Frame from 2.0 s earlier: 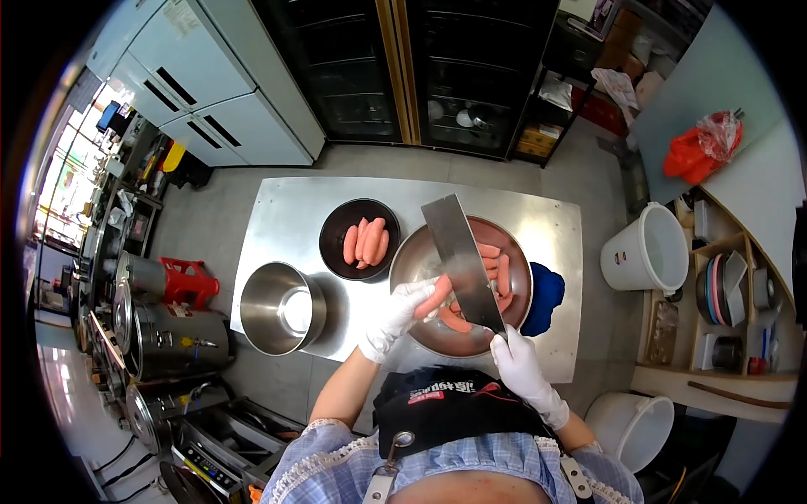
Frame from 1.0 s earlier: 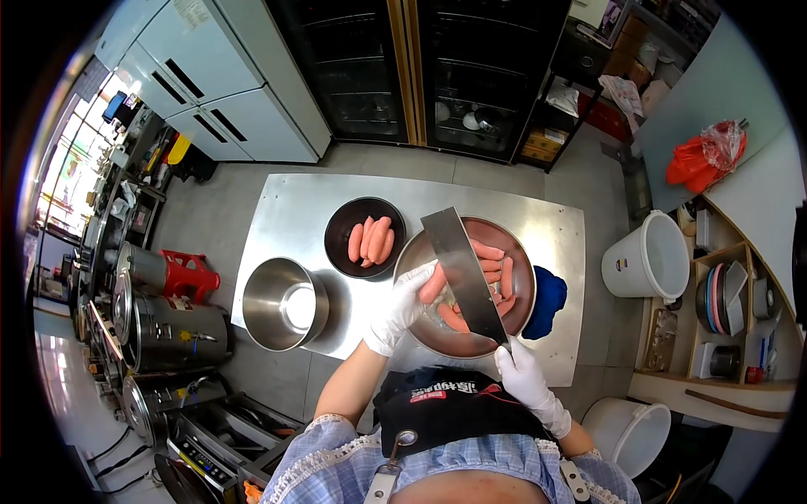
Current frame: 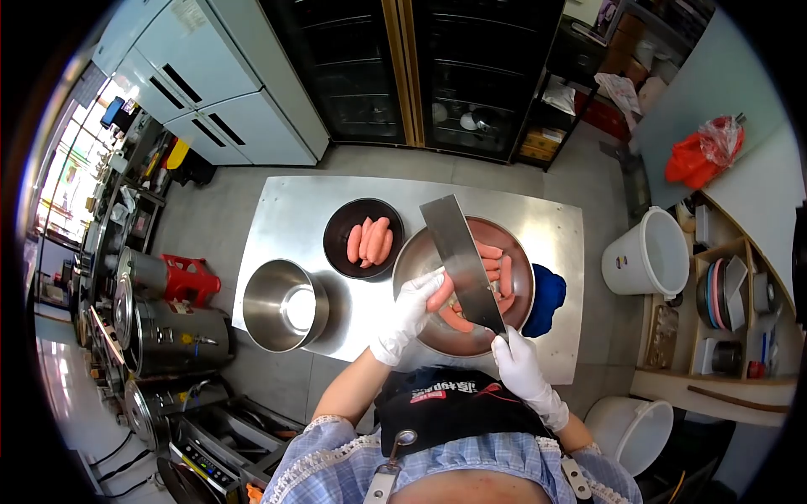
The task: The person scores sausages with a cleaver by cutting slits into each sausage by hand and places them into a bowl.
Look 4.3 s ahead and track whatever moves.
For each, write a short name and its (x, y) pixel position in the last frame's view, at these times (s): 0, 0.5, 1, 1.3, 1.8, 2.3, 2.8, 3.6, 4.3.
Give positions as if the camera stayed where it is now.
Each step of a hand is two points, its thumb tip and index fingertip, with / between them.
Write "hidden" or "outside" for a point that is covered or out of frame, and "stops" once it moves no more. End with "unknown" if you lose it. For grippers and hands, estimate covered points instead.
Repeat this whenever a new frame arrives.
steel cleaver: (462, 260) (453, 270) (451, 264) (453, 264) (455, 260) (479, 251) (452, 267) (445, 268) (442, 279)
pink sausage: (441, 291) (431, 279) (438, 288) (440, 288) (443, 292) (424, 265) (406, 270) (413, 282) (409, 276)
left hand: (438, 276)/(450, 269) (426, 258)/(443, 251) (430, 267)/(446, 261) (431, 267)/(445, 259) (436, 268)/(450, 262) (424, 251)/(428, 240) (394, 257)/(392, 237) (405, 268)/(389, 247) (401, 254)/(397, 238)
right hand: (496, 341)/(495, 333) (492, 349)/(494, 348) (487, 344)/(491, 345) (488, 345)/(490, 342) (488, 341)/(485, 333) (506, 337)/(501, 332) (494, 347)/(496, 345) (486, 344)/(490, 344) (488, 352)/(489, 349)

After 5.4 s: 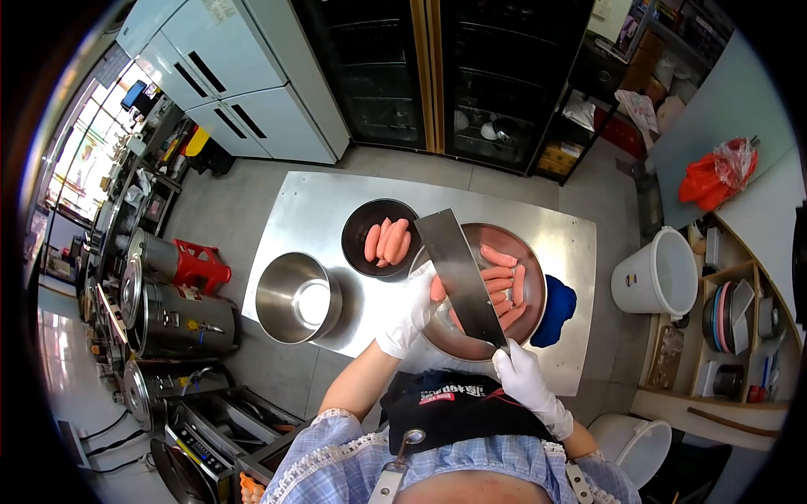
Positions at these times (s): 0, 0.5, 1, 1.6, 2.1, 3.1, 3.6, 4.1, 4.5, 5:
steel cleaver: (459, 273) (485, 264) (523, 255) (521, 260) (477, 273) (482, 263) (470, 278) (473, 266) (464, 280) (460, 274)
pink sausage: (439, 287) (401, 247) (394, 239) stops
pink sausage: (456, 319) (456, 319) (480, 323) (480, 289) (450, 275) (448, 280) (441, 288) (447, 292) (437, 292) (445, 305)
left hand: (440, 261)/(454, 259) (395, 235)/(399, 239) (461, 320)/(461, 316) (460, 300)/(459, 282) (440, 279)/(447, 264) (441, 279)/(448, 270) (439, 284)/(455, 274) (445, 286)/(456, 277) (435, 272)/(452, 265) (445, 285)/(458, 275)
right hand: (500, 352)/(497, 355) (510, 346)/(506, 346) (538, 336)/(532, 328) (540, 340)/(533, 340) (513, 350)/(512, 343) (510, 346)/(510, 341) (504, 353)/(506, 348) (505, 347)/(505, 344) (499, 358)/(499, 351) (494, 349)/(496, 345)

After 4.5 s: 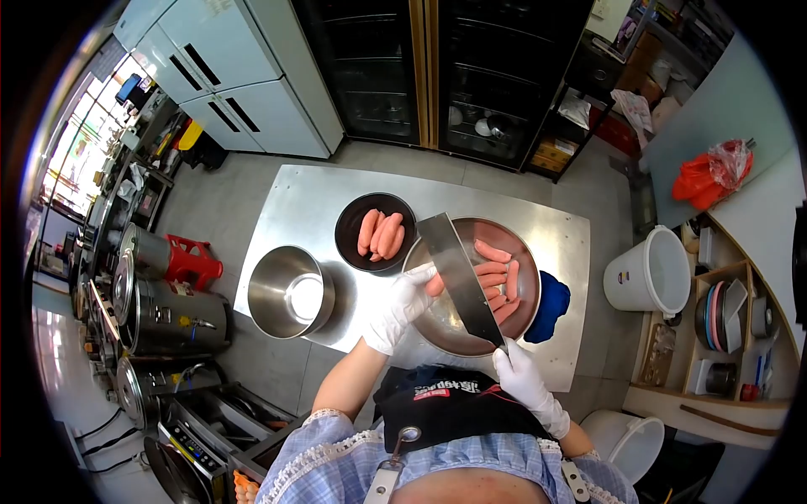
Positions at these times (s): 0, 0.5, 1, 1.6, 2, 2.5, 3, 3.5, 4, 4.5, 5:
steel cleaver: (459, 275) (456, 268) (455, 258) (481, 251) (469, 265) (459, 272) (457, 266) (458, 274) (454, 265) (453, 276) (452, 263)
pink sausage: (435, 285) (443, 298) (449, 309) (436, 279) (426, 273) (421, 275) (429, 289) (425, 279) (433, 293) (429, 279) (438, 294)
left hand: (430, 266)/(447, 259) (440, 280)/(453, 270) (444, 290)/(454, 279) (435, 275)/(439, 261) (421, 257)/(409, 230) (416, 264)/(428, 258) (424, 276)/(437, 278) (418, 261)/(431, 259) (427, 274)/(440, 274) (423, 258)/(442, 255) (431, 272)/(451, 271)
right hand: (494, 352)/(494, 346) (490, 344)/(492, 339) (492, 336)/(490, 340) (506, 337)/(502, 335) (502, 346)/(503, 344) (494, 346)/(497, 348) (491, 342)/(496, 345) (496, 350)/(497, 347) (489, 345)/(490, 340) (492, 354)/(491, 348) (487, 344)/(489, 344)

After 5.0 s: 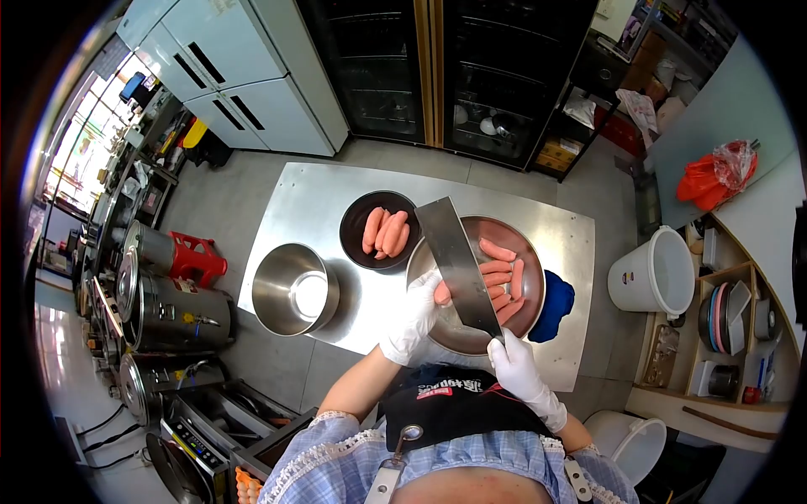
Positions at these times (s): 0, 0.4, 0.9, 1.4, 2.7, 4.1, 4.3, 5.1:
steel cleaver: (456, 262) (481, 253) (535, 244) (554, 253) (479, 256) (480, 262) (474, 266) (476, 258)
pink sausage: (443, 292) (427, 262) (361, 232) stops
pink sausage: (496, 267) (496, 267) (496, 267) (505, 266) (467, 288) (457, 279) (452, 277) (457, 291)
left hand: (436, 271)/(456, 270) (418, 254)/(423, 254) (407, 229)/(405, 216) (492, 271)/(488, 265) (460, 286)/(466, 277) (447, 265)/(461, 260) (444, 258)/(460, 257) (454, 273)/(466, 269)
right hand: (491, 343)/(493, 343) (506, 337)/(501, 335) (545, 326)/(537, 324) (557, 334)/(552, 338) (510, 335)/(508, 327) (508, 344)/(508, 339) (505, 348)/(507, 343) (503, 340)/(503, 337)

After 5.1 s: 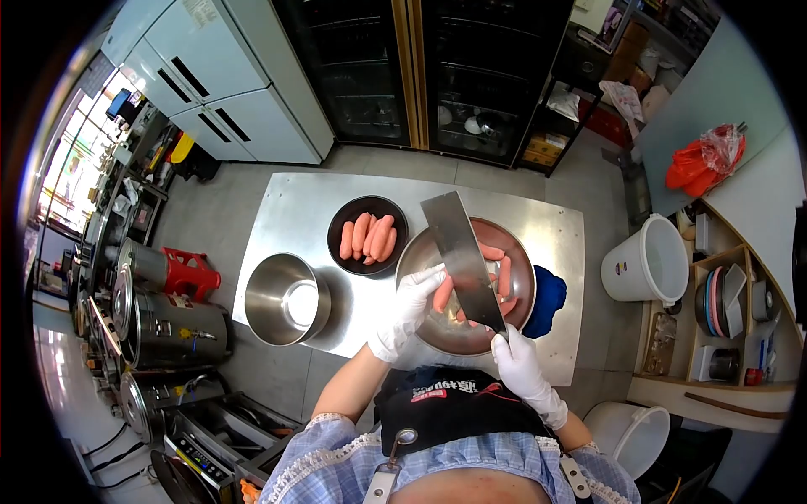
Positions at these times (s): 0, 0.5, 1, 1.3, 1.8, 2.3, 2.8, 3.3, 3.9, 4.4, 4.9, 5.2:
steel cleaver: (463, 258) (457, 267) (459, 255) (460, 254) (479, 252) (463, 265) (452, 273) (450, 271) (455, 254) (460, 250) (451, 266) (452, 262)
pink sausage: (443, 292) (435, 278) (446, 291) (446, 293) (432, 274) (415, 272) (410, 275) (415, 287) (429, 299) (432, 294) (422, 282) (428, 291)
left hand: (441, 275)/(453, 269) (432, 259)/(448, 254) (443, 269)/(459, 265) (444, 270)/(461, 268) (431, 266)/(436, 260) (410, 265)/(391, 239) (395, 262)/(395, 254) (407, 269)/(418, 276) (431, 284)/(441, 292) (433, 277)/(445, 287) (420, 255)/(437, 254) (426, 266)/(443, 266)

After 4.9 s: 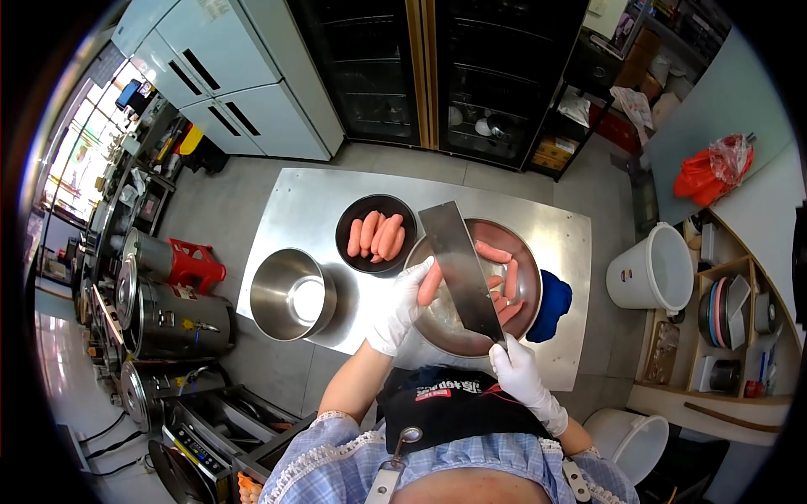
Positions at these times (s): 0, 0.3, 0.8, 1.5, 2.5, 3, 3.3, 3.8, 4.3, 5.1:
steel cleaver: (459, 267) (460, 263) (465, 257) (471, 248) (458, 262) (466, 261) (465, 266) (496, 252) (553, 253) (499, 269)
pink sausage: (430, 282) (435, 292) (441, 297) (448, 309) (441, 294) (448, 299) (446, 297) (408, 249) (393, 233) (393, 233)
pink sausage: (492, 252) (492, 252) (492, 252) (492, 252) (492, 252) (492, 252) (492, 252) (492, 252) (492, 252) (456, 269)
left hand: (429, 255)/(446, 255) (434, 266)/(451, 266) (441, 272)/(455, 272) (449, 284)/(460, 285) (441, 269)/(456, 269) (447, 271)/(459, 273) (446, 269)/(458, 271) (400, 235)/(400, 227) (466, 248)/(470, 238) (448, 267)/(458, 261)
right hand: (492, 349)/(493, 347) (492, 344)/(492, 343) (492, 341)/(493, 340) (495, 330)/(487, 322) (492, 341)/(486, 340) (493, 343)/(489, 342) (493, 347)/(490, 345) (515, 335)/(505, 329) (553, 330)/(544, 325) (518, 349)/(517, 350)

